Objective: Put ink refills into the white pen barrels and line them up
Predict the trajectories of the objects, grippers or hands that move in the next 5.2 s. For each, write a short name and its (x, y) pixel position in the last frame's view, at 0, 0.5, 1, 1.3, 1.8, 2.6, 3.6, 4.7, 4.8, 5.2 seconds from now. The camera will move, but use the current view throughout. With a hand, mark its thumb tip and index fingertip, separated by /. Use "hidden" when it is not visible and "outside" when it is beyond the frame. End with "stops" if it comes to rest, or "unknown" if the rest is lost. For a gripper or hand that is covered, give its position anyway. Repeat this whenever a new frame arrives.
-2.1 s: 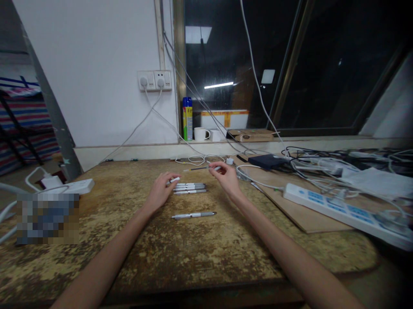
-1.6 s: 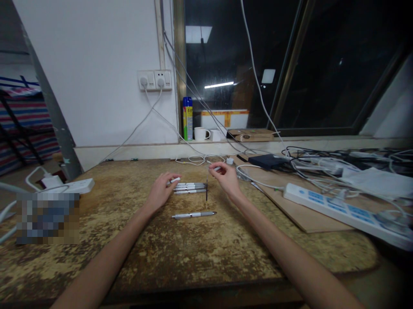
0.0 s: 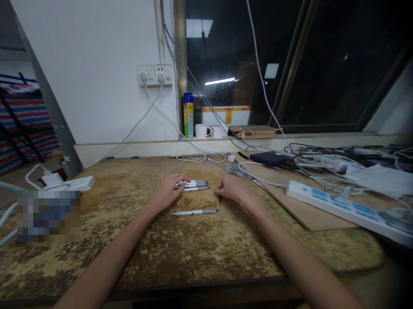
thin ink refill: (219, 197) (211, 192) (201, 186) (195, 180) (199, 185) (197, 182) (197, 178) (193, 181) (192, 181) (193, 176)
left hand: (186, 183)/(191, 183) (186, 183)/(191, 184) (194, 185)/(196, 185) (197, 189)/(198, 190) (191, 189)/(192, 189) (189, 186)/(191, 185) (194, 183)/(196, 187) (187, 184)/(189, 183) (187, 185)/(189, 183) (187, 181)/(190, 177)
right hand: (220, 191)/(222, 191) (219, 190)/(221, 192) (199, 175)/(199, 180) (196, 176)/(195, 180) (240, 173)/(242, 178) (209, 173)/(211, 179) (207, 169)/(208, 173) (200, 178)/(201, 184) (199, 179)/(200, 186) (202, 175)/(204, 181)

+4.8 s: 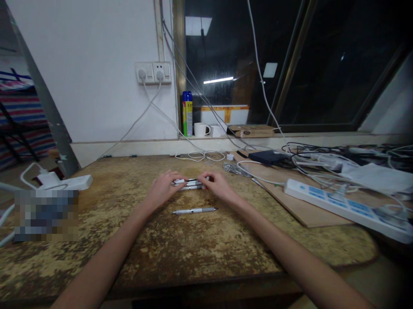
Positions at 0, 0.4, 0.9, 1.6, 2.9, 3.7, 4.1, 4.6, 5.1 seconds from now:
white pen barrel: (179, 181) (178, 179) (176, 172) (181, 178) (183, 178) (184, 181) stops
thin ink refill: (192, 179) (192, 175) (197, 168) (194, 176) hidden hidden hidden hidden hidden
gray pen grip: (208, 178) (212, 175) (218, 169) (209, 175) (201, 175) (202, 178) (200, 180) (202, 179) (197, 183)
left hand: (186, 183)/(188, 182) (186, 179)/(190, 176) (182, 173)/(182, 170) (189, 179)/(189, 177) (189, 179)/(191, 178) (192, 182)/(192, 181) (192, 182)/(193, 181) stops
right hand: (198, 177)/(200, 185) (202, 173)/(203, 180) (207, 167)/(208, 169) (199, 175)/(199, 179) (196, 178)/(195, 176) (198, 179)/(194, 175) (199, 178)/(195, 177) (197, 181)/(193, 177) (197, 178)/(192, 180)

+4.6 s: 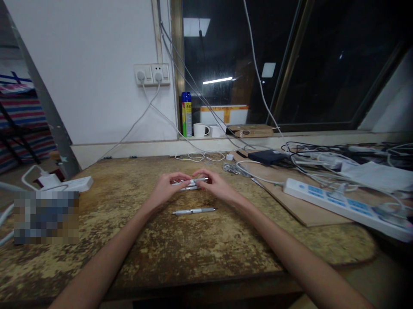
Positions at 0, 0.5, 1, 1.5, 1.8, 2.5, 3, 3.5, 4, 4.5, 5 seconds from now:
white pen barrel: (183, 182) (183, 182) (179, 175) (196, 176) (213, 171) (215, 172) (217, 170) (219, 169) stops
gray pen grip: (201, 179) (196, 183) (195, 181) (185, 196) (208, 187) (206, 188) (206, 186) (208, 184) stops
left hand: (192, 182)/(193, 182) (193, 185)/(190, 179) (187, 178)/(186, 175) (194, 181)/(198, 183) (188, 177)/(194, 180) (183, 176)/(188, 180) (182, 178)/(186, 181) stops
right hand: (196, 182)/(193, 178) (196, 179)/(191, 180) (195, 179)/(190, 179) (199, 170)/(195, 174) (215, 160)/(214, 163) (222, 159)/(222, 165) (224, 158)/(222, 162) (227, 156)/(223, 160) (227, 156)/(225, 161) (227, 156)/(224, 160) (224, 157)/(222, 161)

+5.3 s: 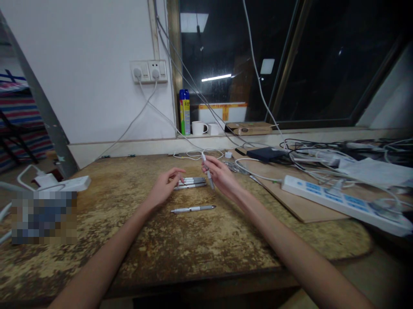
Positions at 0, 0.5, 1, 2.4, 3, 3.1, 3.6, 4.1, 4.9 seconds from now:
white pen barrel: (206, 167) (188, 179) (184, 177) (189, 206) stops
gray pen grip: (211, 183) (201, 183) (201, 178) (206, 204) stops
left hand: (182, 175)/(187, 173) (188, 177)/(187, 178) (180, 173)/(177, 176) (184, 208)/(184, 208) (184, 188)/(185, 187) (183, 188)/(186, 186) (188, 191)/(189, 188) (191, 182)/(191, 180) (189, 184)/(192, 183)
right hand: (204, 163)/(204, 160) (196, 175)/(194, 181) (204, 173)/(206, 182) (203, 206)/(204, 206) (204, 184)/(205, 188) (205, 185)/(204, 185) (200, 186)/(200, 187) (203, 184)/(199, 185) (197, 183)/(194, 184)

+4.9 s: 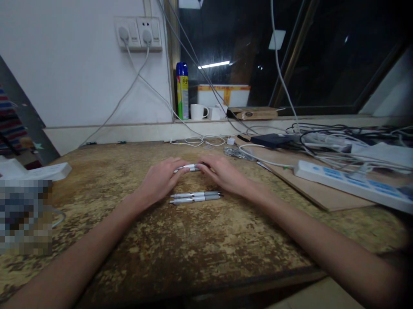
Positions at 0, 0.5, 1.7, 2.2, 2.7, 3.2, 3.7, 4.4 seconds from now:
white pen barrel: (186, 168) (184, 169) (189, 163) (189, 162) (178, 163) (176, 162) (169, 160) (171, 161)
thin ink refill: hidden hidden hidden hidden (190, 162) (193, 160) (194, 155) (197, 154)
gray pen grip: (199, 167) (201, 166) (201, 161) (203, 159) (209, 156) (206, 162) (218, 155) (220, 152)
left hand: (189, 169)/(192, 169) (189, 168)/(191, 169) (186, 166)/(184, 182) (185, 166)/(186, 180) (181, 166)/(189, 163) (181, 166)/(187, 159) (175, 162)/(178, 159) (176, 165)/(179, 162)
right hand: (199, 168)/(195, 169) (196, 169)/(194, 168) (195, 166)/(193, 164) (199, 164)/(196, 162) (211, 153)/(207, 153) (205, 155)/(203, 163) (208, 156)/(208, 156) (210, 155)/(210, 154)

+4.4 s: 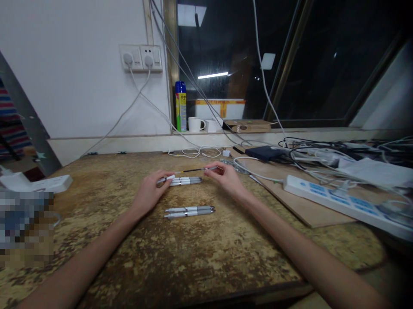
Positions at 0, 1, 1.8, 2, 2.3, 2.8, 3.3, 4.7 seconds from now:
gray pen grip: (213, 168) (208, 174) (209, 174) (215, 170) (216, 169) (211, 174) (211, 177) (202, 181)
right hand: (204, 171)/(205, 170) (208, 165)/(205, 174) (208, 168)/(205, 172) (208, 170)/(206, 170) (208, 171)/(207, 169) (210, 166)/(207, 172) (209, 166)/(207, 175) (202, 171)/(198, 180)

